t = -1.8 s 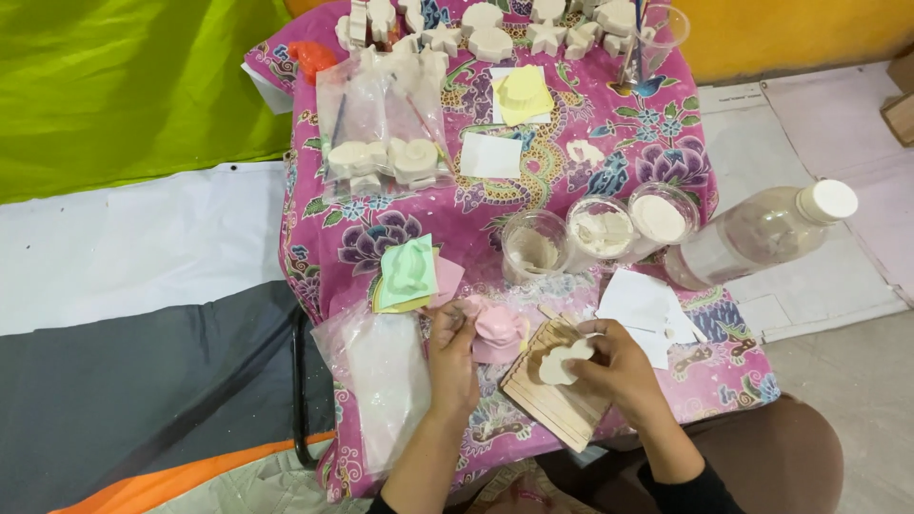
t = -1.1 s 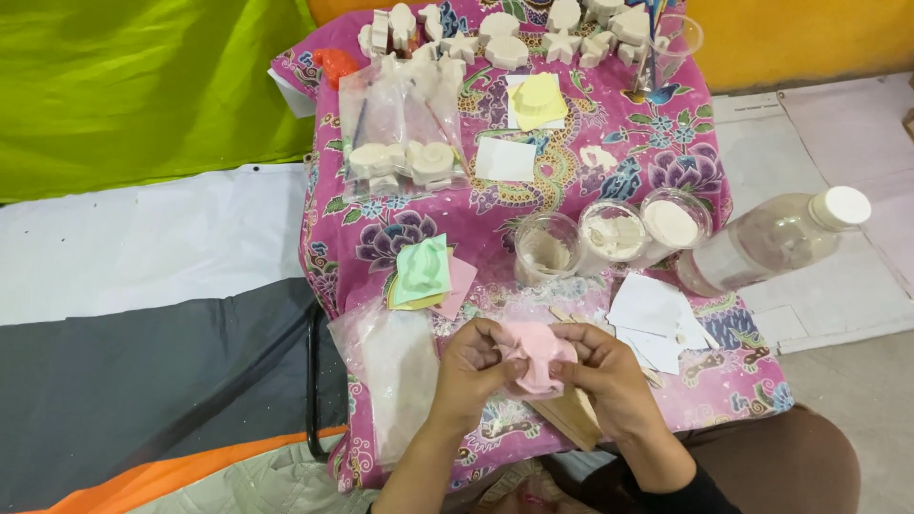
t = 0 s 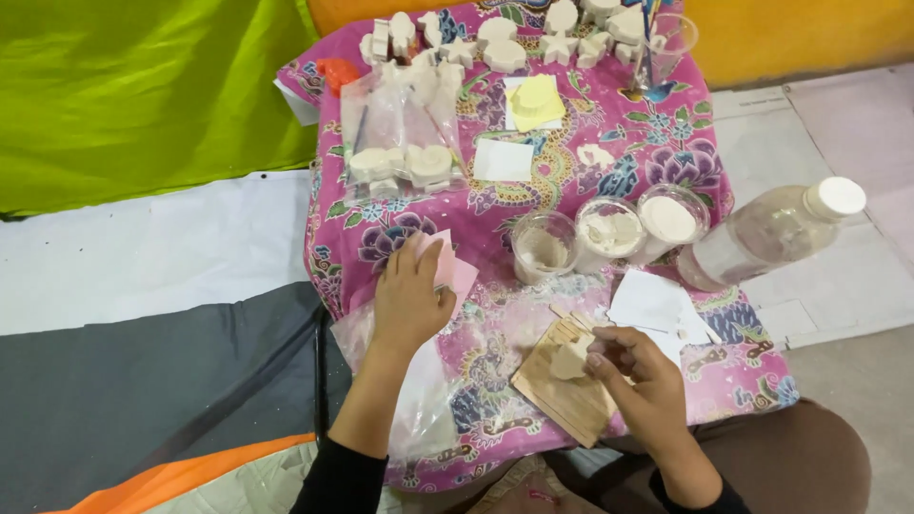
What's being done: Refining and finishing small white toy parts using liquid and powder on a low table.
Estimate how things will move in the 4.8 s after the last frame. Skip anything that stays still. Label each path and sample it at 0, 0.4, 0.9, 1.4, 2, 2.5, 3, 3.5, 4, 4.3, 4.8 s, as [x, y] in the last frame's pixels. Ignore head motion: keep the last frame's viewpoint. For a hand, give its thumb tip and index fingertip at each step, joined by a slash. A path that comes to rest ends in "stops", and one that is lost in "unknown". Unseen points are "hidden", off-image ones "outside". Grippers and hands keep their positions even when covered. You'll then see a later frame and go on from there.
white plaster figure: [570, 358] [567, 364] [558, 355] [527, 327] [535, 329] [534, 335] [517, 333] [518, 340] [517, 330] [513, 329] [506, 330]
wooden craft stick: hidden hidden hidden hidden [613, 320] [564, 325] [561, 325] [527, 326] [521, 335] [507, 339] [515, 322]
left hand: [444, 290]/[436, 242] [469, 292]/[426, 240] [504, 338]/[477, 299] [505, 308]/[532, 307] [522, 320]/[540, 306] [516, 336]/[538, 297] [503, 309]/[534, 297] [516, 319]/[541, 305] [505, 306]/[531, 296] [470, 299]/[526, 294] [480, 299]/[511, 296]
right hand: [592, 366]/[597, 332] [574, 391]/[556, 340] [560, 376]/[559, 327] [610, 329]/[607, 313] [621, 333]/[617, 326] [579, 345]/[574, 321] [571, 350]/[569, 322] [555, 365]/[539, 330] [543, 371]/[529, 340] [539, 375]/[519, 344] [548, 357]/[528, 326]

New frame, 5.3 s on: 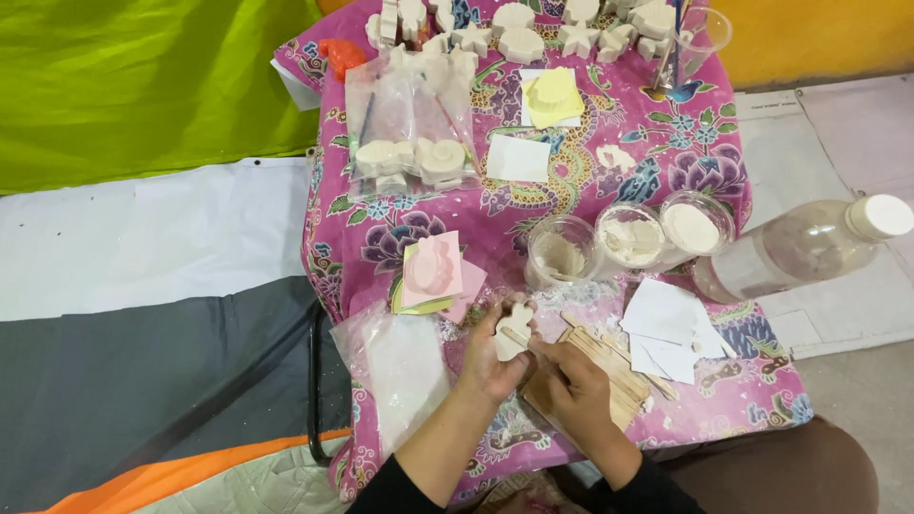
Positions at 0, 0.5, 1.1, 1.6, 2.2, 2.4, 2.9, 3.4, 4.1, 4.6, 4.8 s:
white plaster figure: [513, 333] [504, 326] [505, 320] [510, 324] [522, 336] [525, 338] [522, 339] [519, 334] [529, 334] [535, 339] [538, 334]
wooden craft stick: [518, 340] [515, 337] [512, 336] [513, 345] [539, 325] [547, 326] [534, 332] [534, 329] [550, 322] [558, 324] [559, 319]
left hand: [501, 303]/[517, 295] [481, 297]/[502, 290] [485, 299]/[500, 287] [494, 300]/[512, 290] [517, 310]/[533, 301] [520, 314]/[531, 303] [516, 311]/[535, 306] [511, 311]/[527, 296] [517, 317]/[533, 300] [526, 320]/[539, 303] [524, 319]/[541, 301]
right hand: [551, 373]/[534, 345] [546, 367]/[531, 342] [548, 371]/[528, 344] [546, 374]/[525, 347] [562, 363]/[551, 333] [565, 352]/[560, 330] [555, 362]/[545, 339] [560, 363]/[548, 336] [563, 353]/[560, 328] [566, 347]/[566, 325] [568, 351]/[570, 326]

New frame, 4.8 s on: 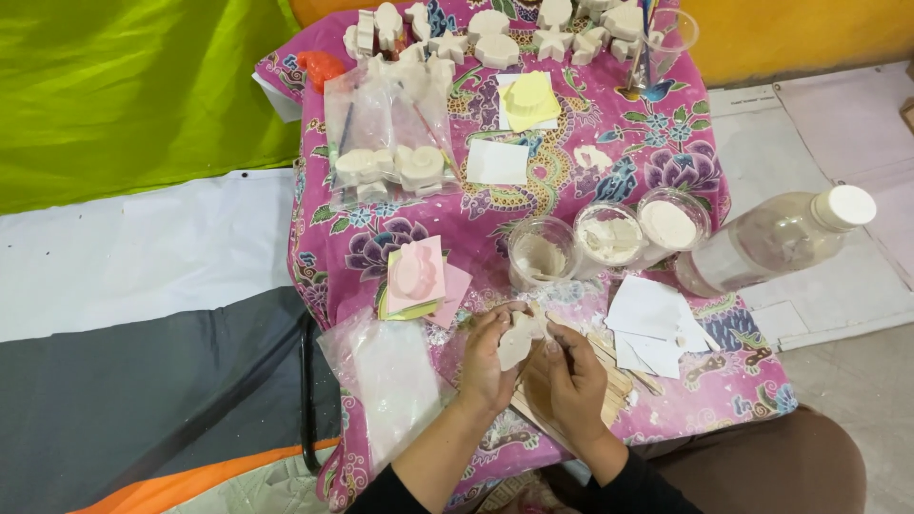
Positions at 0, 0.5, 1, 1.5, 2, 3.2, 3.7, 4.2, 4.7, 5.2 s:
white plaster figure: [520, 337] [513, 341] [512, 336] [511, 331] [507, 329] [500, 326] [496, 321] [487, 323] [479, 319] [495, 334]
wooden craft stick: [540, 321] [532, 324] [526, 326] [523, 337] [508, 346] [501, 356] [507, 351] [503, 342] [495, 350] [509, 326]
left hand: [506, 323]/[522, 304] [504, 326]/[516, 304] [490, 309]/[517, 307] [476, 317]/[521, 308] [448, 319]/[518, 303] [459, 298]/[502, 297] [483, 308]/[497, 292] [454, 305]/[472, 296] [455, 305]/[469, 286] [481, 308]/[493, 298]
right hand: [550, 352]/[551, 328] [540, 351]/[538, 329] [542, 355]/[539, 332] [537, 358]/[532, 338] [531, 367]/[518, 346] [527, 373]/[514, 356] [524, 362]/[518, 346] [514, 366]/[507, 339] [504, 373]/[497, 346] [539, 365]/[519, 329]

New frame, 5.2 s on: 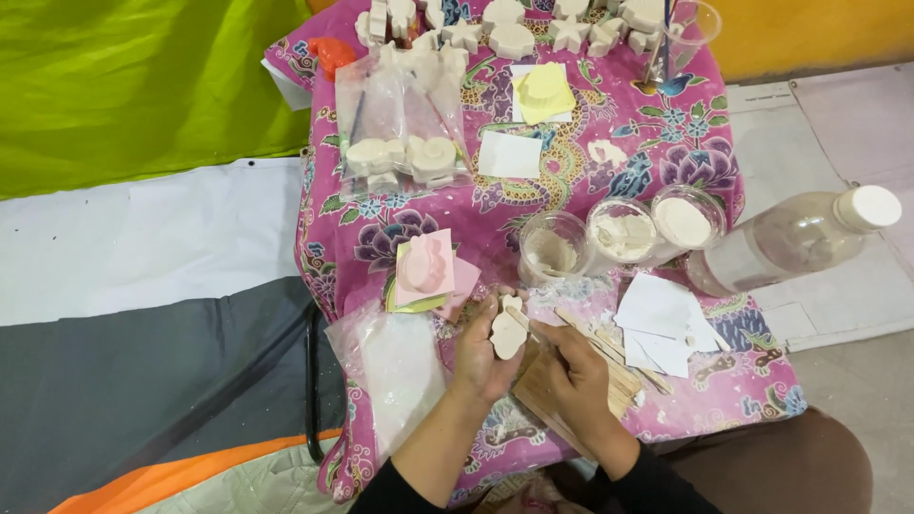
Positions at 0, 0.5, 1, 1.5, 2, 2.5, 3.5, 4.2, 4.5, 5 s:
wooden craft stick: [523, 321] [520, 319] [520, 326] [540, 332] [524, 339] [542, 330] [533, 325] [515, 332] [512, 337] [531, 339]
left hand: [494, 302]/[507, 292] [505, 315]/[509, 314] [504, 315]/[524, 305] [512, 323]/[542, 315] [510, 320]/[534, 315] [475, 313]/[525, 307] [461, 322]/[519, 302] [445, 308]/[510, 301] stops
right hand: [552, 360]/[533, 324] [556, 339]/[532, 320] [546, 341]/[534, 337] [564, 350]/[556, 336] [548, 356]/[540, 343] [570, 354]/[560, 339] [541, 351]/[540, 330] [534, 357]/[527, 339] [534, 365]/[523, 345] [559, 369]/[547, 346]

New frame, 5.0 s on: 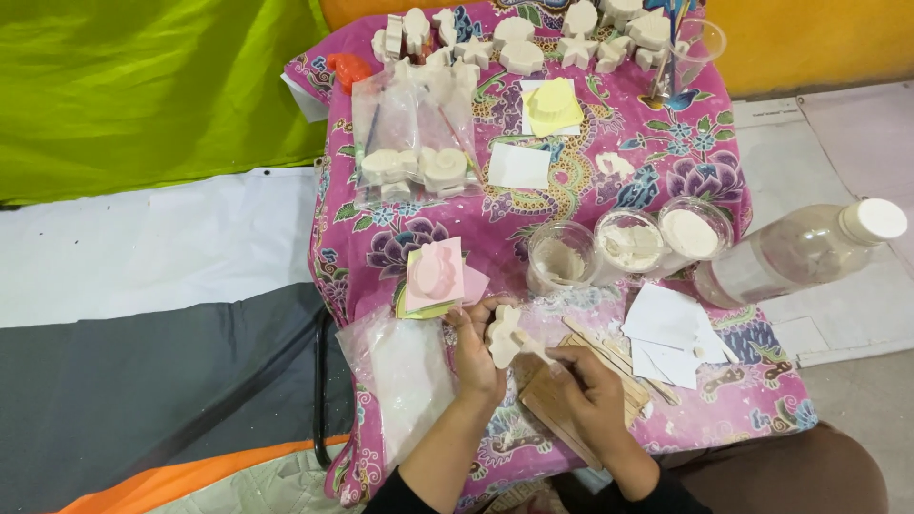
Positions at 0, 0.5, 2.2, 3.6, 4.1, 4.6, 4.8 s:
white plaster figure: [504, 336] [524, 340] [467, 5] [470, 9] [467, 12] [479, 18] [479, 18]
wooden craft stick: [533, 347] hidden hidden hidden hidden hidden [561, 379]
left hand: [447, 312]/[511, 304] [505, 330]/[536, 316] unknown
right hand: [561, 377]/[549, 354] [551, 367]/[546, 334] outside [473, 6]/[482, 3] [474, 13]/[483, 6] outside [558, 143]/[592, 146]

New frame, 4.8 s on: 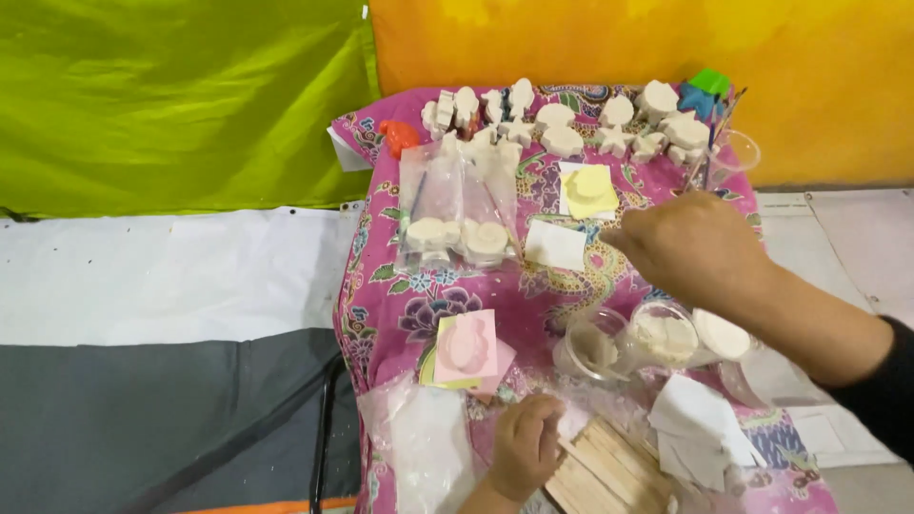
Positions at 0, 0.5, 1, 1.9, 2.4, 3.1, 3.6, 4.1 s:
pink silicone mold: [466, 346] [466, 346] [466, 346] [466, 336] [465, 326] [460, 317] [454, 310] [454, 308]
left hand: [558, 419]/[560, 405] [563, 414]/[561, 411] [549, 427]/[575, 403] [505, 395]/[476, 362] [486, 381]/[459, 324] [470, 370]/[454, 333] [468, 360]/[451, 334] [460, 358]/[447, 332]
right hand: [615, 236]/[645, 241] [640, 496]/[632, 480] [637, 509]/[629, 486] [665, 479]/[665, 457] [574, 455]/[568, 438] [505, 380]/[504, 359] [501, 372]/[502, 354] [497, 369]/[502, 345]

